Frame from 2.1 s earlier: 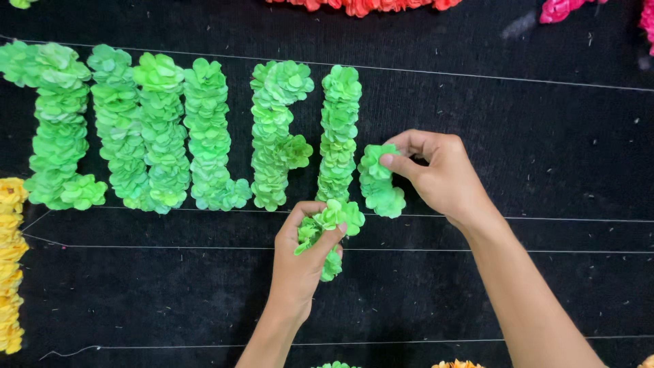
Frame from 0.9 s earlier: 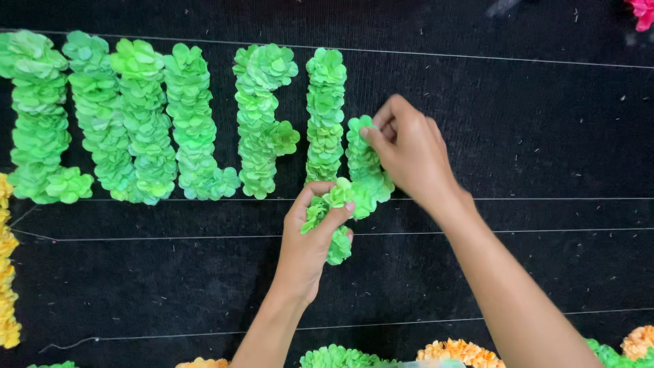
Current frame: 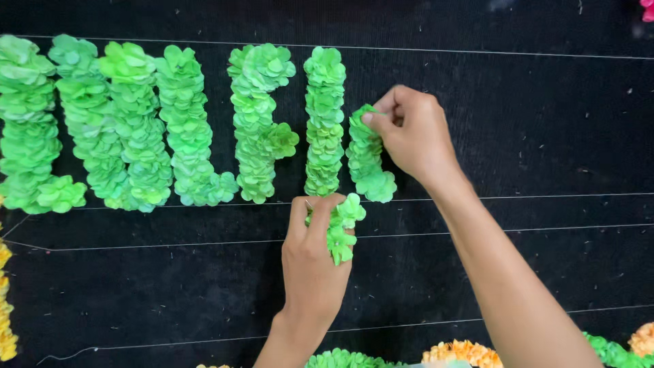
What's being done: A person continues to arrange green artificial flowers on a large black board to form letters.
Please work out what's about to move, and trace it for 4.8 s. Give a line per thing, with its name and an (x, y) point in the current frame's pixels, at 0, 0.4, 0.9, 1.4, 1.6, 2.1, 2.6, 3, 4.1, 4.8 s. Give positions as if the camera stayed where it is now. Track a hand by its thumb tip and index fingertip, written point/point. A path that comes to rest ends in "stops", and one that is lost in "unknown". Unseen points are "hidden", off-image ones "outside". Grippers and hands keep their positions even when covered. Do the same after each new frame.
bunch of green artificial flowers: (342, 225) (338, 221) (336, 220) (341, 218) (330, 215) (333, 211) (324, 210) (328, 220) (389, 325) (352, 266)
pale green artificial flower: (350, 210) (354, 194) (369, 124) (368, 112) (370, 117) hidden hidden hidden hidden hidden
light green artificial flower: hidden hidden hidden hidden (354, 188) (373, 105) (372, 102) hidden hidden hidden
green artificial flower: hidden hidden hidden hidden hidden hidden (356, 187) (387, 92) (407, 114) (385, 79)
left hand: (343, 238)/(345, 206) (342, 225)/(349, 198) (349, 209)/(347, 200) (355, 207)/(353, 202) (350, 200)/(348, 196) (344, 197)/(335, 191) (349, 196)/(343, 191) (334, 206)/(348, 197) (426, 323)/(388, 302) (380, 279)/(357, 242)
right hand: (368, 120)/(378, 128) (360, 189)/(367, 195) (374, 121)/(374, 124) (372, 114)/(388, 125) (362, 182)/(361, 186) (374, 110)/(376, 108) (347, 192)/(355, 198) (383, 98)/(389, 98) (407, 114)/(410, 119) (386, 89)/(388, 88)

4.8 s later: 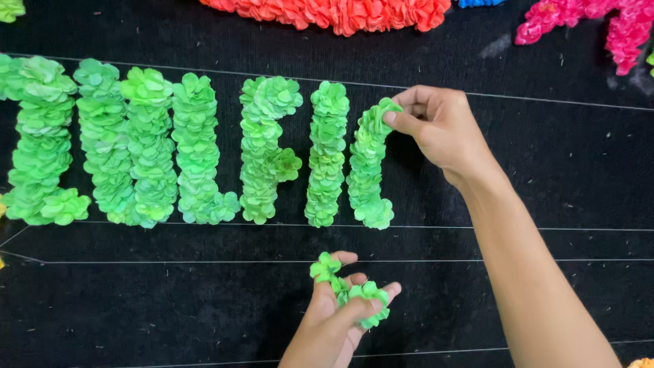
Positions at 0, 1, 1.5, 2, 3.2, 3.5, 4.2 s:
bunch of green artificial flowers: (349, 291) (334, 244) (355, 235) (357, 228) (366, 314) hidden hidden
green artificial flower: (368, 302) (395, 220) (393, 112) (405, 107) stops
green artificial flower: hidden hidden hidden hidden (363, 303) (391, 283) (393, 211)
left hand: (378, 305)/(355, 267) (348, 233)/(346, 236) (373, 227)/(368, 232) (370, 241)/(360, 221) (367, 312)/(367, 293) (389, 347)/(360, 302) (357, 324)/(359, 334)
right hand: (386, 122)/(387, 121) (395, 229)/(400, 223) (395, 119)/(400, 115) (361, 222)/(373, 232) (387, 223)/(387, 237) (388, 270)/(389, 283) (395, 214)/(396, 216)

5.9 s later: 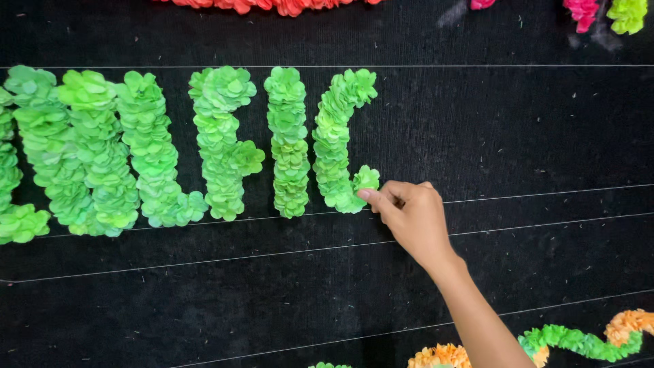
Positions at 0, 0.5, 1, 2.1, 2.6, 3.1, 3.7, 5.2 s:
green artificial flower: hidden (352, 334) (380, 196) (377, 170) hidden hidden hidden hidden
pale green artificial flower: hidden (317, 331) (327, 303) (385, 182) (377, 156) stops
small bunch of green artificial flowers: hidden hidden hidden hidden hidden outside (331, 364) (344, 304)
green artificial flower: hidden hidden hidden hidden hidden hidden outside (384, 201)
right hand: (363, 199)/(378, 220) (350, 345)/(343, 319) (384, 204)/(387, 202) (391, 190)/(390, 181) (380, 163)/(381, 163) (362, 352)/(352, 350) outside (385, 247)/(387, 247)

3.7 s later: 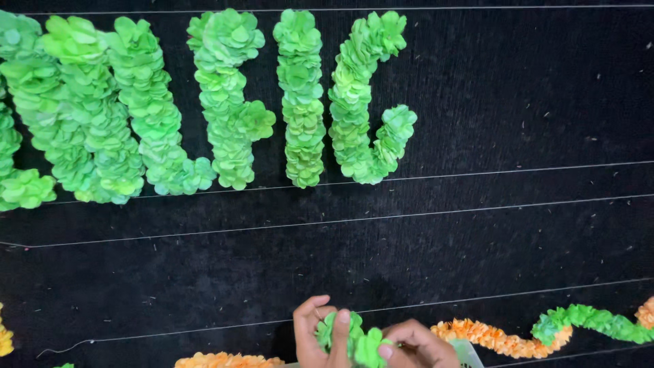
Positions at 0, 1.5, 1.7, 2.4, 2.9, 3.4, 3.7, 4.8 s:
small bunch of green artificial flowers: (340, 333) (354, 276) (360, 285) (386, 291) hidden hidden hidden hidden
green artificial flower: (372, 348) (399, 170) stops
green artificial flower: hidden (398, 211) (412, 164) (399, 158) hidden hidden hidden hidden
green artificial flower: hidden hidden (355, 266) (382, 266) (389, 148) (385, 137) (384, 137) hidden
pale green artificial flower: hidden hidden hidden hidden (367, 286) (361, 271) (359, 258) (395, 109)
left hand: (349, 317)/(331, 302) (362, 255)/(334, 245) (366, 276)/(355, 257) (397, 275)/(383, 254) (366, 291)/(354, 264) (358, 276)/(342, 249) (356, 274)/(335, 241) unknown
right hand: (380, 354)/(383, 354) (399, 219)/(401, 219) (413, 173)/(413, 171) (376, 258)/(381, 266) (391, 148)/(388, 146) (382, 144)/(406, 148) (356, 246)/(362, 251) (401, 113)/(405, 115)

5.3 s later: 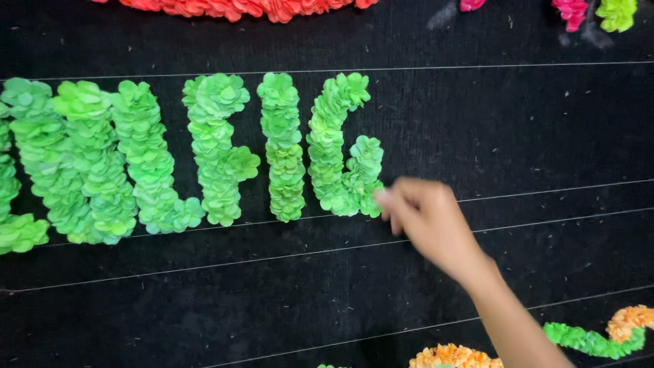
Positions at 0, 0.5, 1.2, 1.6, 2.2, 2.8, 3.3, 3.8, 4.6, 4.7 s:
small bunch of green artificial flowers: hidden hidden (325, 251) (325, 246) (340, 233) (312, 244) hidden hidden hidden hidden
green artificial flower: hidden (363, 326) (362, 150) (360, 145) hidden hidden hidden hidden hidden hidden
mint green artificial flower: hidden hidden (340, 240) (346, 235) (363, 135) (362, 133) hidden hidden hidden hidden
green artificial flower: hidden hidden hidden hidden (345, 227) (362, 177) (362, 127) (364, 127) hidden hidden
light green artificial flower: hidden hidden hidden hidden hidden hidden (341, 232) (397, 145) hidden hidden
right hand: (375, 205)/(388, 231) (361, 324)/(363, 330) (364, 150)/(374, 159) (352, 235)/(349, 234) (366, 141)/(370, 143) (367, 177)/(371, 182) (364, 131)/(375, 137) (389, 151)/(393, 150) unknown

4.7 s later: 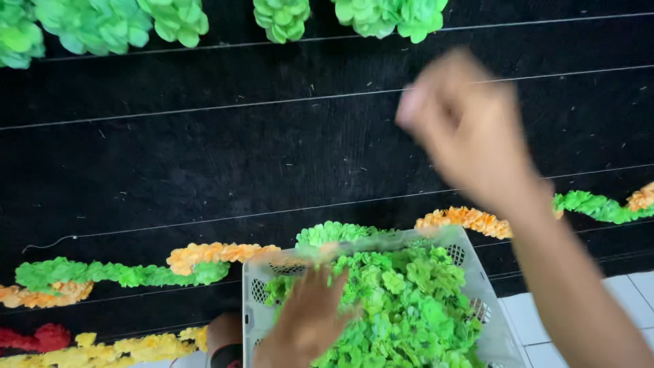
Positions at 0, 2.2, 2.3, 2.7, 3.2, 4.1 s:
bunch of green artificial flowers: hidden hidden (376, 218) (378, 133) (395, 1) hidden
green artificial flower: hidden hidden hidden (406, 111) outside outside
left hand: (357, 322)/(350, 277) (264, 184)/(260, 189) (291, 182)/(287, 185) (388, 129)/(381, 124) outside outside

